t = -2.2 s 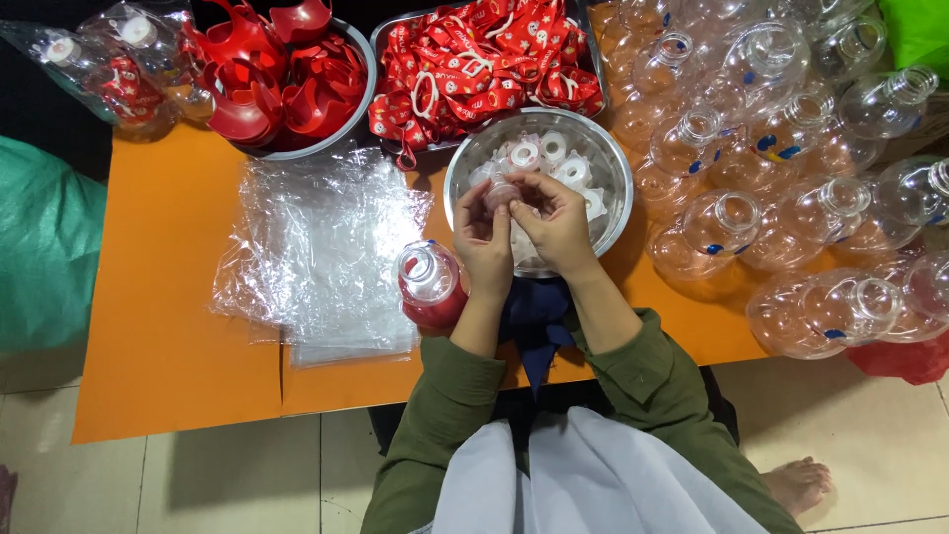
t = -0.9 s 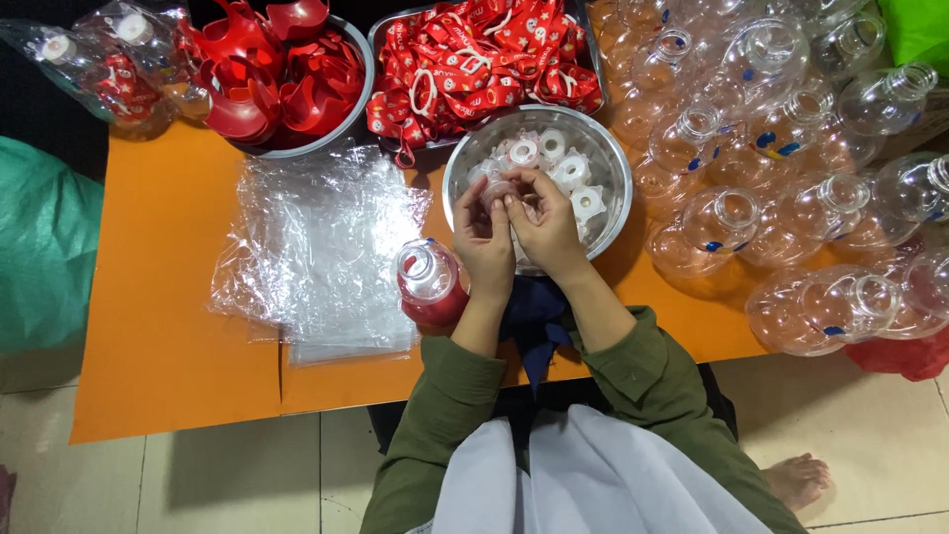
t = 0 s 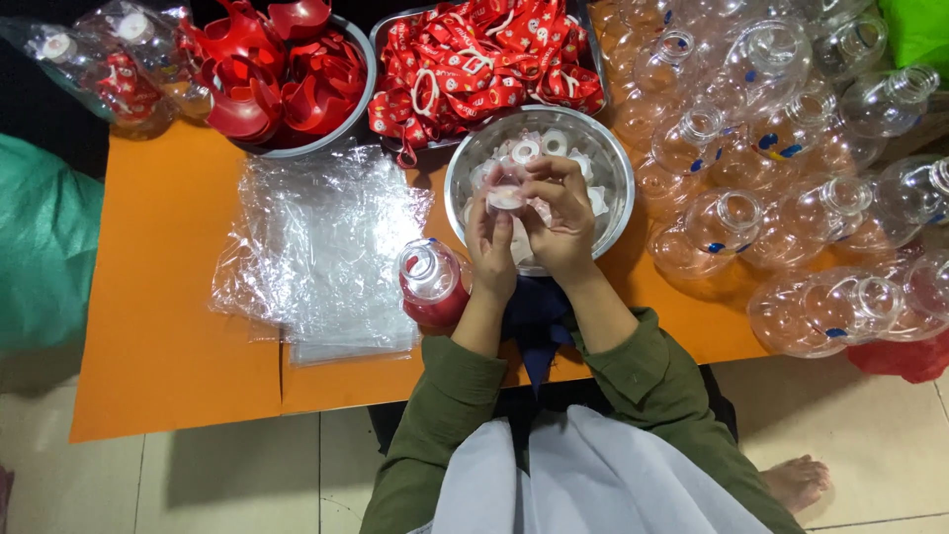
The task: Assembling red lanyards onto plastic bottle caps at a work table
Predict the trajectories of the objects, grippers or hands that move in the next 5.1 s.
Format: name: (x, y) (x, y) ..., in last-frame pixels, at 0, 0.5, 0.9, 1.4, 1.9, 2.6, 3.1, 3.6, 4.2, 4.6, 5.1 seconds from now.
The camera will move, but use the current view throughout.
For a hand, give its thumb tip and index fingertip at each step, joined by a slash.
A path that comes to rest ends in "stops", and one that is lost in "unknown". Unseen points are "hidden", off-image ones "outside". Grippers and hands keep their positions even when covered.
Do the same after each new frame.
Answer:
white and pink bottle cap: (506, 193) (504, 202) (504, 205) (426, 279) (423, 267) (423, 265) (424, 263) (428, 262) (427, 260) (424, 259) (418, 258)
left hand: (504, 214)/(493, 171) (522, 223)/(488, 178) (542, 224)/(511, 185) (456, 276)/(434, 259) (449, 260)/(415, 243) (451, 261)/(411, 248) (457, 261)/(413, 248) (459, 259)/(413, 246) (449, 260)/(412, 250) (469, 265)/(403, 247) (523, 295)/(530, 289)
right hand: (509, 195)/(515, 190) (533, 198)/(538, 178) (515, 227)/(527, 174) (491, 265)/(497, 223) (415, 283)/(394, 258) (420, 284)/(413, 225) (414, 288)/(432, 224) (417, 284)/(440, 226) (415, 286)/(442, 232) (462, 289)/(469, 245) (525, 238)/(530, 211)

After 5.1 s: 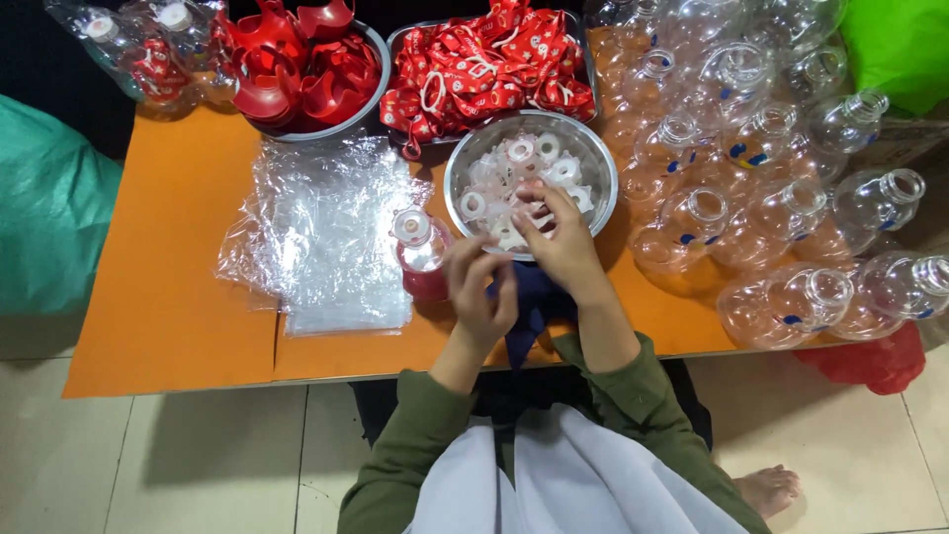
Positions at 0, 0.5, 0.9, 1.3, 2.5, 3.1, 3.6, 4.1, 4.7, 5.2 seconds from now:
red lanyard with pink ring: hidden hidden (506, 100) (505, 107) (554, 140) (503, 173) (510, 195) (556, 166) (516, 175) (500, 182)
left hand: (504, 264)/(510, 257) (516, 150)/(506, 120) (524, 154)/(504, 115) (520, 161)/(513, 131) (515, 182)/(531, 169) (494, 166)/(492, 155) (531, 210)/(538, 219) (566, 208)/(556, 206) (464, 175)/(484, 145) (455, 176)/(482, 148)
right hand: (510, 216)/(515, 192) (535, 140)/(521, 122) (527, 151)/(515, 127) (521, 160)/(508, 141) (528, 155)/(554, 119) (518, 164)/(538, 195) (546, 145)/(521, 141) (582, 166)/(576, 139) (520, 164)/(528, 115) (503, 202)/(508, 194)

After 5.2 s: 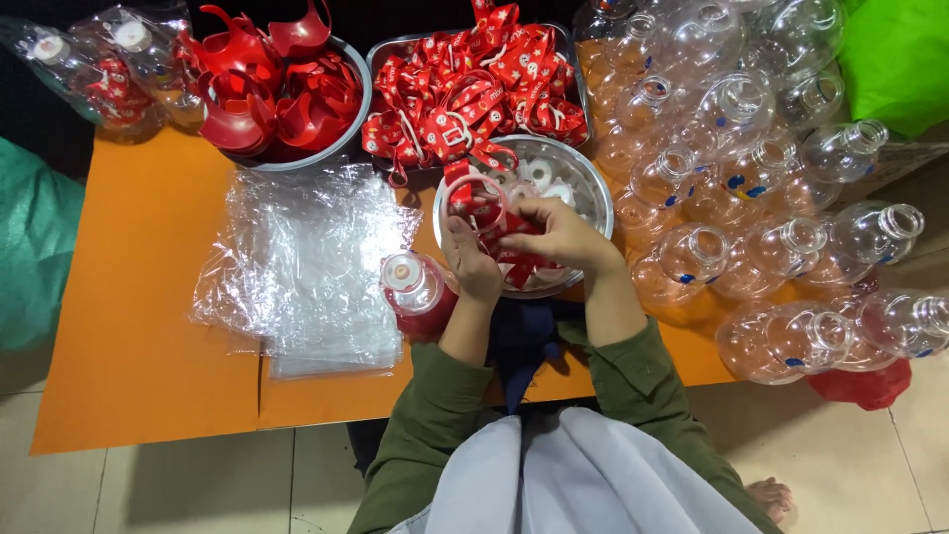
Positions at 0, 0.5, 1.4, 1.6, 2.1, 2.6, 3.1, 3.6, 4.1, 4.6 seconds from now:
red lanyard with pink ring: (492, 225) (502, 232) (493, 253) (497, 257) (521, 265) (542, 251) (535, 247) (538, 246) (544, 249) (517, 243)
left hand: (445, 219)/(473, 189) (464, 207)/(469, 183) (444, 200)/(448, 180) (446, 196)/(454, 178) (517, 208)/(523, 222) (554, 228)/(536, 250) (536, 212)/(537, 206) (554, 221)/(547, 227) (558, 232)/(545, 256) (500, 198)/(508, 193)
right hand: (496, 243)/(501, 233) (520, 227)/(506, 205) (515, 295)/(511, 311) (516, 308)/(529, 317) (528, 180)/(522, 190) (575, 144)/(556, 156) (564, 155)/(559, 144) (544, 170)/(554, 144) (577, 156)/(577, 126) (523, 186)/(517, 162)

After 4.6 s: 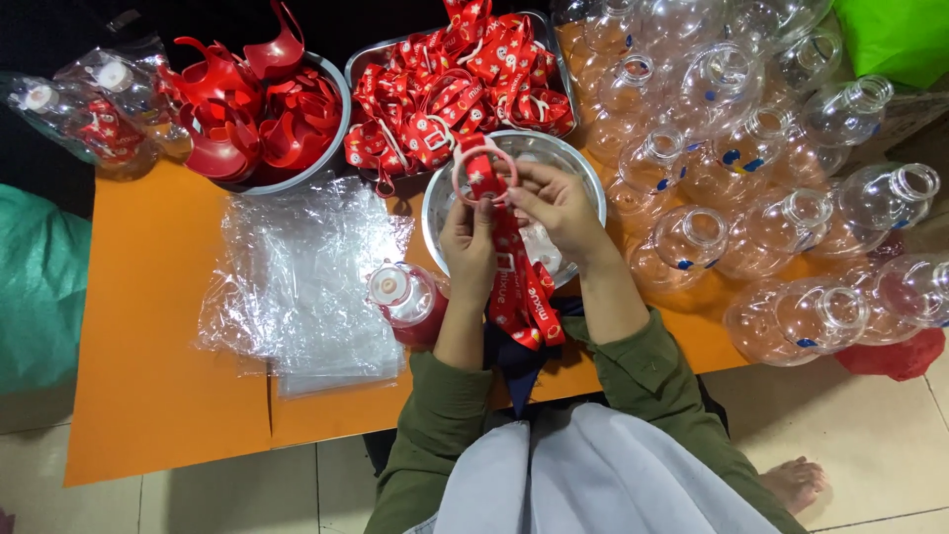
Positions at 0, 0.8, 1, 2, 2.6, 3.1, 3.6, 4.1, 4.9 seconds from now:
red lanyard with pink ring: (506, 245) (516, 243) (518, 242) (509, 250) (504, 221) (511, 208) (515, 223) stops
left hand: (484, 200)/(492, 194) (510, 206)/(516, 223) (520, 213)/(525, 220) (464, 204)/(481, 192) (465, 198)/(472, 172) (505, 247)/(498, 235) (497, 303)/(499, 286) (491, 281)/(484, 280) (490, 276)/(507, 267)
right hand: (505, 187)/(497, 162) (518, 176)/(526, 130) (526, 167)/(542, 120) (521, 199)/(506, 139) (487, 205)/(492, 194) (505, 179)/(509, 162) (522, 165)/(526, 148) (504, 185)/(508, 162) (506, 175)/(510, 158)

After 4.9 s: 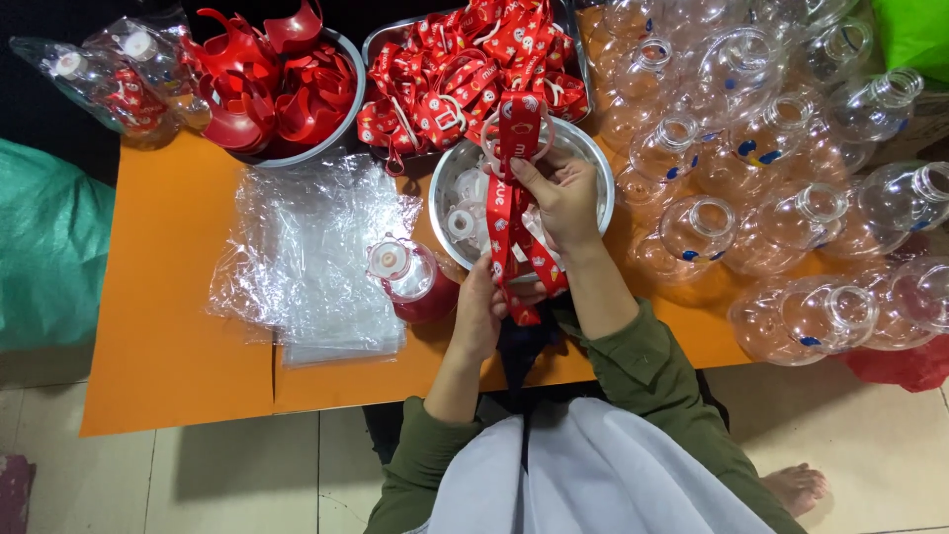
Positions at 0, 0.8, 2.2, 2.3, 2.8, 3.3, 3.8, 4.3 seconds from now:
left hand: (492, 258)/(510, 251) (504, 263)/(505, 258) (484, 255)/(476, 247) (470, 258)/(471, 255) (486, 269)/(465, 245) (500, 263)/(494, 249) (513, 269)/(498, 254) (511, 269)/(493, 248)

